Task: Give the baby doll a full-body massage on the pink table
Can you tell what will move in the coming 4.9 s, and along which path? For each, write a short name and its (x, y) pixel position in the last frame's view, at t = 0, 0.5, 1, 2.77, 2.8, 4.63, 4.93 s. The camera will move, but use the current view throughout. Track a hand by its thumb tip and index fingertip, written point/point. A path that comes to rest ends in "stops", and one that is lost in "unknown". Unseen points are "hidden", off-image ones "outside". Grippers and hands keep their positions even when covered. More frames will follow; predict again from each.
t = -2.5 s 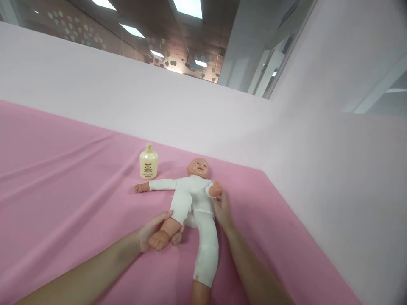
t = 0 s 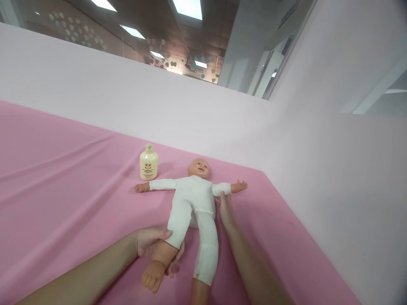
left hand: (171, 229)/(176, 259) (170, 205)/(174, 234) (172, 222)/(178, 254) (175, 233)/(180, 260) (175, 234)/(179, 261) (161, 261)/(177, 266) (159, 243)/(174, 263)
right hand: (224, 191)/(224, 185) (209, 199)/(211, 189) (220, 192)/(221, 185) (217, 194)/(218, 187) (218, 193)/(219, 187) (216, 194)/(218, 187) (221, 191)/(221, 185)

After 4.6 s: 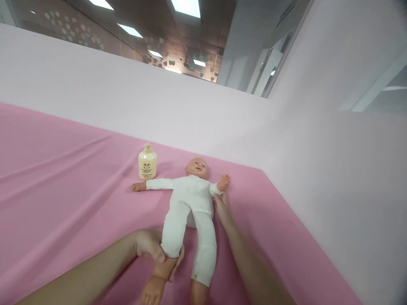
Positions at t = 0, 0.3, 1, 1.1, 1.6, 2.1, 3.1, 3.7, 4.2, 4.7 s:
left hand: (160, 261)/(176, 265) (157, 243)/(173, 262) (168, 252)/(179, 267) (167, 252)/(178, 268) (170, 203)/(173, 228) (168, 235)/(176, 266) (169, 208)/(173, 244) (173, 214)/(175, 253) (172, 212)/(176, 253) (172, 223)/(176, 256)

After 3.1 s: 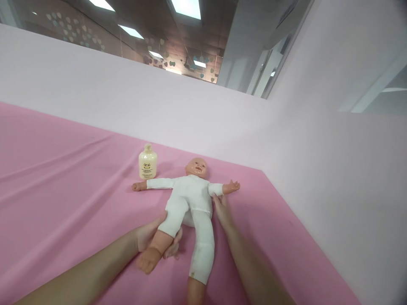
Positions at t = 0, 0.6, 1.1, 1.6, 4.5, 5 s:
left hand: (168, 207)/(173, 243) (173, 214)/(175, 252) (172, 212)/(175, 252) (171, 222)/(176, 256) (165, 245)/(177, 258) (167, 231)/(177, 248)

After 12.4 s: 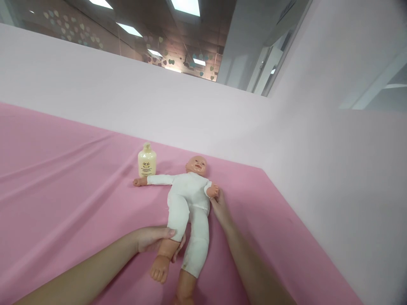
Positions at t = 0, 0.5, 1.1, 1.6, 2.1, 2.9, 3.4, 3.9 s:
left hand: (174, 231)/(179, 249) (174, 231)/(179, 249) (174, 231)/(180, 249) (174, 232)/(180, 249) (175, 231)/(180, 249) (172, 211)/(177, 238) (171, 206)/(174, 231) (165, 221)/(167, 250)

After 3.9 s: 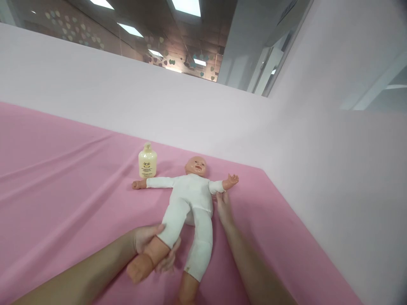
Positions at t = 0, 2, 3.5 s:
left hand: (165, 221)/(168, 250) (163, 219)/(173, 236) (182, 219)/(184, 239)
right hand: (217, 191)/(219, 184) (212, 194)/(214, 186) (233, 190)/(246, 186)

